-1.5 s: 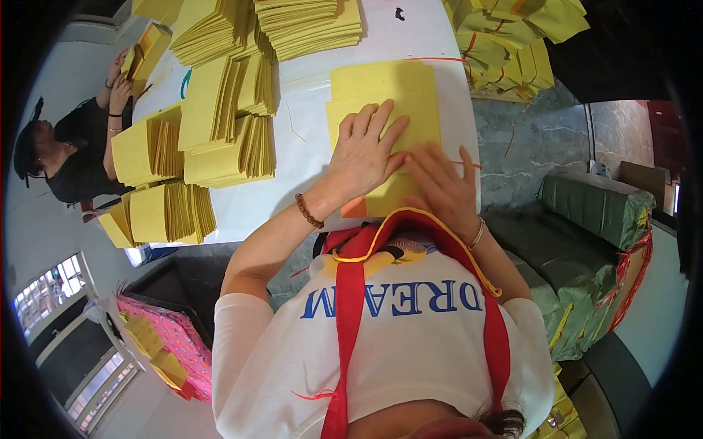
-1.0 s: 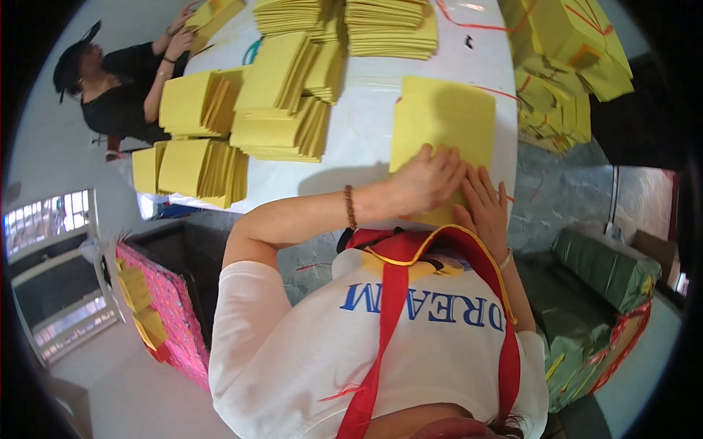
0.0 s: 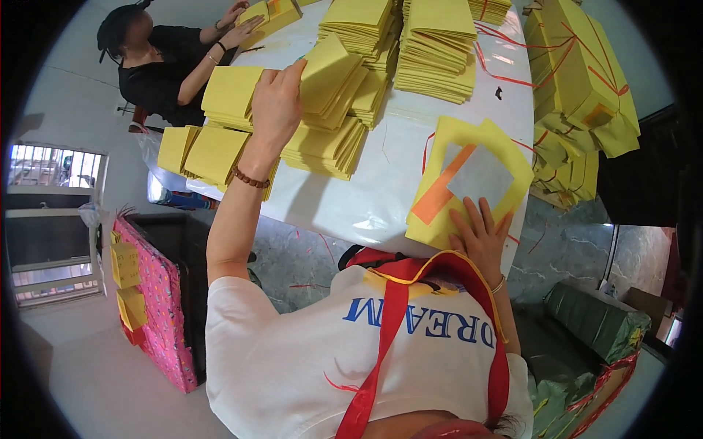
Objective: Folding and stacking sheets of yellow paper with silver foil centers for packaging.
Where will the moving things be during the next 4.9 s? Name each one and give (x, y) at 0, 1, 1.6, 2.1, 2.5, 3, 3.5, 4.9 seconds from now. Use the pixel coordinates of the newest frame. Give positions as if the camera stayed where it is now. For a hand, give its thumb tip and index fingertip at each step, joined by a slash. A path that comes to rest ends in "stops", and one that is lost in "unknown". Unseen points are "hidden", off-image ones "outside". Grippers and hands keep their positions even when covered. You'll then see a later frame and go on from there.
folded yellow paper sheet: (326, 72) (322, 88) (327, 89) (321, 80) (330, 92) (337, 94) (337, 96) (322, 85)
left hand: (294, 85)/(305, 60) (307, 80)/(311, 79) (306, 97)/(326, 85) (304, 72)/(320, 60) (316, 82)/(320, 58) (320, 84)/(326, 65) (323, 78)/(327, 71) (484, 228)/(502, 209)

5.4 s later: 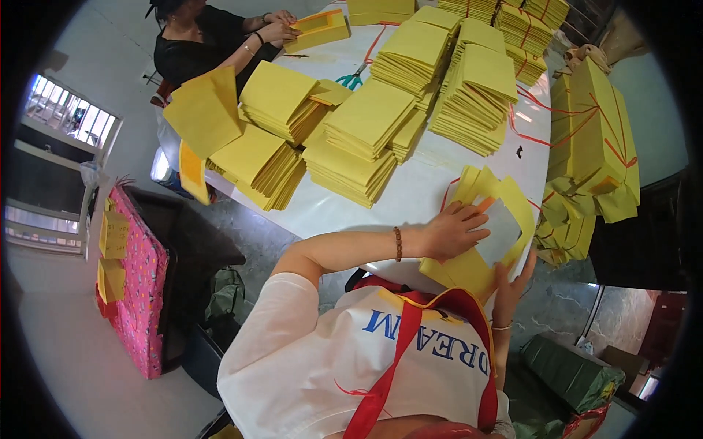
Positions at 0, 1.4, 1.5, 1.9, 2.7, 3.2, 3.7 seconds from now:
yellow sheet with silver foil and orange stripe: (491, 233) (500, 230) (500, 230) (490, 194) (464, 127) stops
yellow sheet with orange patch: (205, 113) (205, 113) (205, 113) (374, 98) (358, 152) (338, 175) (337, 173)
left hand: (472, 243)/(483, 233) (327, 165)/(316, 151) (328, 163)/(317, 150) (321, 161)/(311, 148) (325, 163)/(319, 150) stops
right hand: (503, 265)/(529, 249) (508, 253)/(519, 234) (505, 257)/(512, 237) (433, 161)/(458, 122) (449, 169)/(466, 132) stops

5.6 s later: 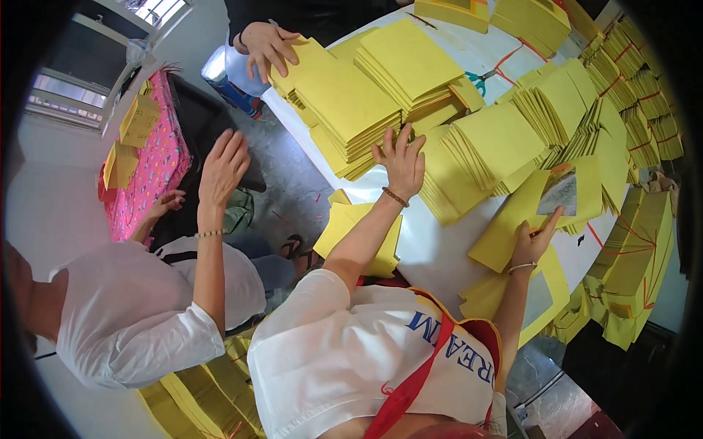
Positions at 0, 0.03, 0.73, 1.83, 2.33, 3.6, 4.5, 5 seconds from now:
yellow sheet with orange patch: (507, 223) (507, 223) (513, 224) (511, 228) (508, 225) (516, 231) (532, 245) (503, 196)
right hand: (527, 224)/(559, 206) (527, 224)/(560, 206) (526, 222)/(559, 207) (525, 222)/(561, 206) (526, 219)/(560, 204) (525, 218)/(540, 196) (541, 217)/(558, 201) (544, 220)/(563, 208)

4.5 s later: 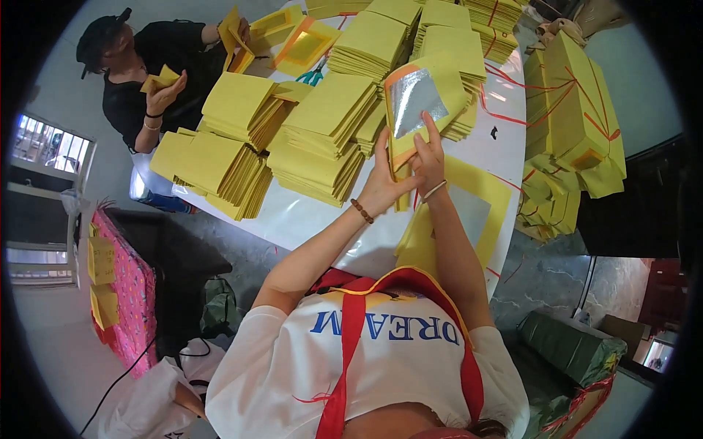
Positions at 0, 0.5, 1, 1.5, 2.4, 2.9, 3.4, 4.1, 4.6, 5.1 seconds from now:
yellow sheet with silver foil and orange stripe: (418, 102) (423, 112) (416, 115) (415, 114) (417, 115) (415, 118) (415, 116) stops
yellow sheet with orange patch: (400, 165) (315, 147) (147, 133) (184, 112) (191, 90) (208, 69) (211, 64) (181, 110) (181, 110) hidden
left hand: (419, 179)/(386, 131) (298, 159)/(282, 120) (152, 160)/(140, 156) (159, 123)/(158, 119) (177, 96)/(177, 95) (185, 79)/(183, 76) (192, 79)/(187, 76) (352, 78)/(353, 58) (403, 91)/(392, 60) (408, 96)/(408, 70)
right hand: (414, 137)/(425, 112) (426, 138)/(440, 116) (426, 136)/(437, 115) (425, 136)/(434, 114) (425, 136)/(434, 116) (425, 138)/(435, 118) (423, 139)/(430, 119) (411, 144)/(458, 119) (414, 143)/(461, 115) (428, 136)/(466, 117)

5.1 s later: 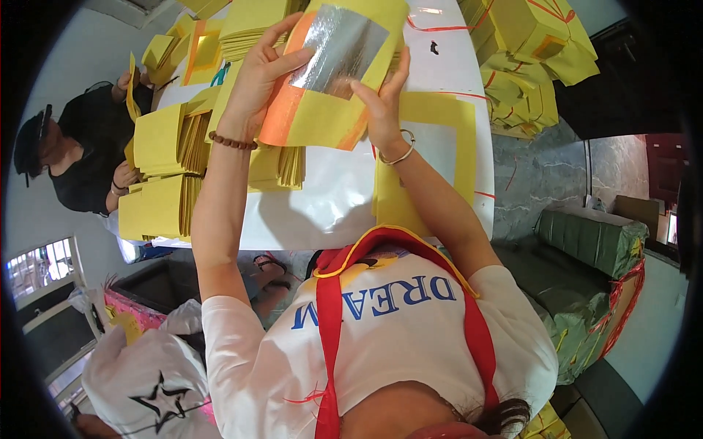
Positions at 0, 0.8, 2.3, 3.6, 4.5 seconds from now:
yellow sheet with silver foil and orange stripe: (335, 64) (426, 164) (430, 194) (414, 178) (404, 157)
left hand: (312, 54)/(306, 25) (407, 165)/(406, 142) (408, 190)/(399, 190) (387, 151)/(380, 114) (188, 97)/(184, 94)
right hand: (358, 84)/(396, 46) (406, 59)/(380, 48) (502, 22)/outside (457, 162)/(466, 133) (346, 120)/(330, 102)

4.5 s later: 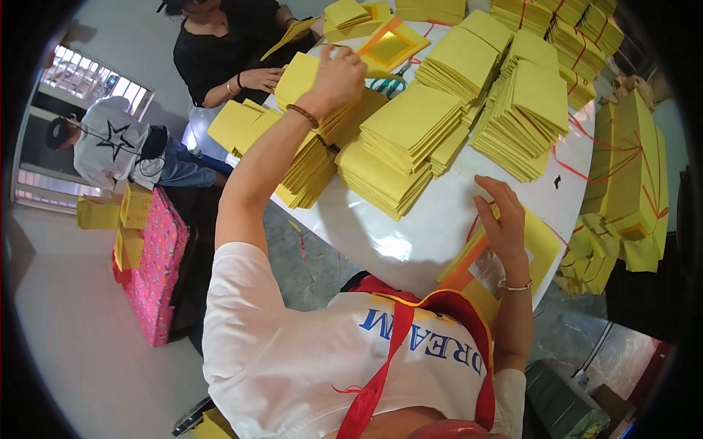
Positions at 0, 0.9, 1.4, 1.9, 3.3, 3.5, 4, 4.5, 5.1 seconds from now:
folded yellow sheet with orange and gold center: (310, 83) (297, 75) (300, 94) (285, 111) (294, 118) (294, 118) (295, 112) (315, 81) (321, 90)
left hand: (358, 77)/(355, 71) (334, 85)/(350, 74) (349, 86)/(347, 85) (349, 96)/(343, 90) (230, 127)/(218, 130) (236, 120)/(221, 127) (226, 104)/(230, 107) (300, 75)/(285, 71) (337, 92)/(324, 88)
right hand: (479, 200)/(479, 179) (463, 200)/(460, 188) stops

